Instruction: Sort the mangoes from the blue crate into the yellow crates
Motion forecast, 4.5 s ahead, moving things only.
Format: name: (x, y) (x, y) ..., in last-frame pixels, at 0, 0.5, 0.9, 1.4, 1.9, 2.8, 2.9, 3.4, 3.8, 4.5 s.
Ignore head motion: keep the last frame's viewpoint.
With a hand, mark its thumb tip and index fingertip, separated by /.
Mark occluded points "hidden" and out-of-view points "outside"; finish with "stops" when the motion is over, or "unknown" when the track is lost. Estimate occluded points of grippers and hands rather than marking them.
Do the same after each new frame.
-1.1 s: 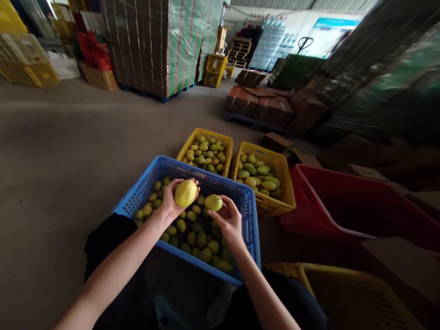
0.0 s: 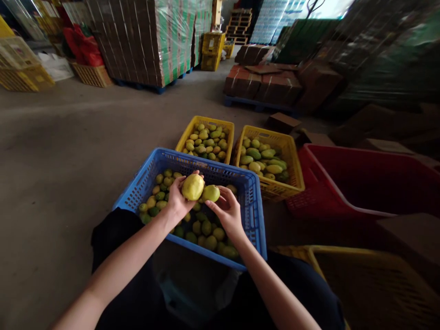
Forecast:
large yellow mango: (192, 187) (201, 182) (208, 195) (194, 192) (192, 194) (190, 189) (192, 191) (204, 203) (203, 205) (232, 194)
small yellow-green mango: (211, 193) (220, 193) (230, 188) (213, 197) (211, 202) (219, 205) (222, 206) (213, 195) (207, 187) (208, 182)
left hand: (186, 176)/(196, 172) (200, 174)/(198, 174) (211, 181)/(214, 192) (186, 175)/(197, 181) (183, 174)/(194, 179) (185, 179)/(191, 176) (187, 183)/(194, 177) (200, 189)/(209, 184) (203, 183)/(209, 187) (209, 178)/(208, 179)
right hand: (206, 202)/(214, 190) (214, 200)/(224, 191) (225, 193)/(233, 186) (207, 205)/(217, 192) (205, 211)/(212, 194) (223, 191)/(212, 196) (224, 191)/(213, 197) (208, 204)/(212, 186) (195, 213)/(207, 190) (222, 200)/(235, 185)

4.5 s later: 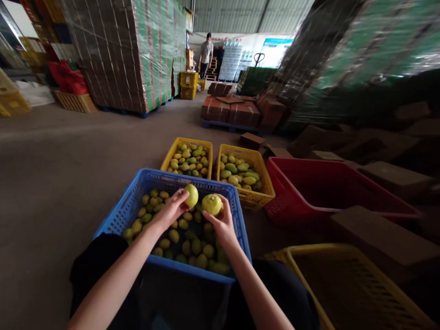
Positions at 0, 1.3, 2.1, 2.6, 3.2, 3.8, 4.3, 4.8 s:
large yellow mango: (212, 204) (213, 204) (210, 214) (211, 215) (210, 218) (209, 220) (212, 222) (215, 230)
small yellow-green mango: (190, 195) (194, 198) (193, 202) (185, 211) (179, 206) (183, 208) (183, 211) (185, 218)
left hand: (190, 192)/(190, 193) (189, 197)/(189, 192) (187, 198)/(193, 197) (183, 198)/(190, 204) (178, 197)/(185, 202) (179, 197)/(187, 200) (182, 198)/(189, 205) (186, 198)/(194, 210)
right hand: (204, 211)/(214, 196) (215, 208)/(214, 200) (214, 201)/(205, 203) (216, 201)/(208, 206) unknown

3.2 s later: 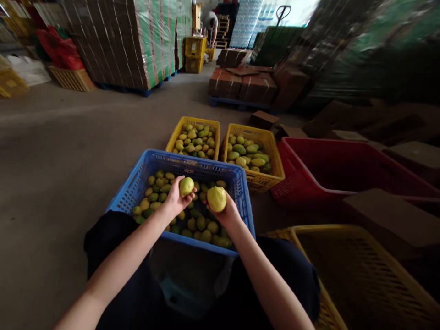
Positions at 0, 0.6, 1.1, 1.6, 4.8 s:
large yellow mango: (217, 198) (216, 200) (219, 202) (222, 209) hidden
small yellow-green mango: (186, 187) (189, 188) (190, 191) (192, 198) hidden
left hand: (185, 178)/(192, 183) (185, 178)/(194, 181) (189, 179)/(197, 186) (193, 179)/(202, 190) (173, 203)/(171, 198)

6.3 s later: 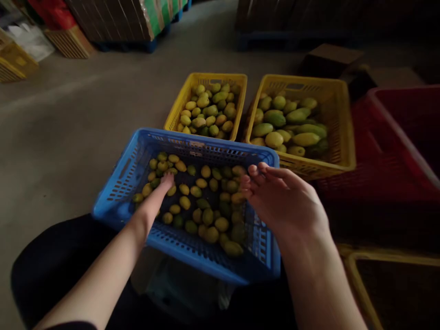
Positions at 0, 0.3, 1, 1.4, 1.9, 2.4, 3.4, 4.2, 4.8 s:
large ridged green-yellow mango: hidden hidden (167, 142) (126, 181) (92, 164) (100, 169) (150, 219) (159, 209) (172, 198)
small yellow mango: hidden hidden hidden hidden hidden (171, 193) (184, 226) (186, 219) (193, 207)
right hand: (265, 170)/(268, 164) (276, 168)/(281, 161) (260, 169)/(262, 162) (222, 188)/(218, 187) unknown

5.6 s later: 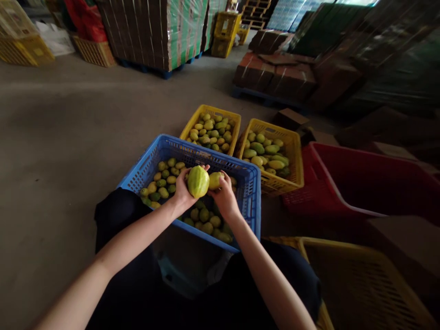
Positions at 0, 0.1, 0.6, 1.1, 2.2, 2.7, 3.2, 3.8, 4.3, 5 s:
large ridged green-yellow mango: (198, 182) (203, 187) (198, 196) (218, 198) (210, 193) (220, 186) (216, 192) (222, 192) stops
small yellow mango: (216, 181) (213, 179) (197, 174) (197, 191) (195, 185) stops
left hand: (192, 169)/(202, 165) (196, 173)/(205, 166) (192, 163)/(200, 167) (198, 177)/(207, 188) (191, 176)/(194, 178) (192, 168)/(196, 170) (192, 168)/(198, 174) (191, 174)/(200, 171) (186, 172)/(194, 171) (189, 171)/(198, 172)
right hand: (219, 178)/(219, 170) (207, 182)/(212, 169) (190, 203)/(200, 185) (204, 200)/(220, 185) (214, 185)/(206, 189) (225, 180)/(220, 178) (222, 185)/(218, 182) (226, 182)/(219, 181) unknown

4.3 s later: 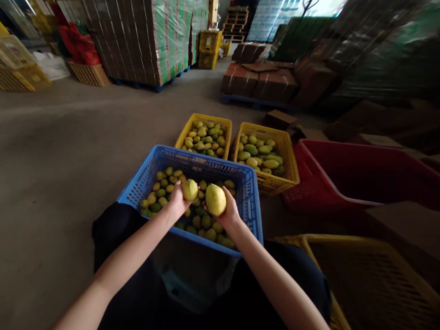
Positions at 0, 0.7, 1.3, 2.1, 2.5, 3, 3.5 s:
large ridged green-yellow mango: (218, 195) (218, 194) (222, 199) (220, 191) (217, 192) (204, 186) (192, 179)
small yellow mango: (190, 190) (192, 188) (193, 194) (188, 187) (193, 187) (198, 195) (193, 204)
left hand: (183, 180)/(190, 178) (185, 178)/(194, 179) (190, 176)/(198, 184) (184, 178)/(193, 177) (188, 181)/(197, 181) (194, 182)/(201, 179) (185, 170)/(197, 169)

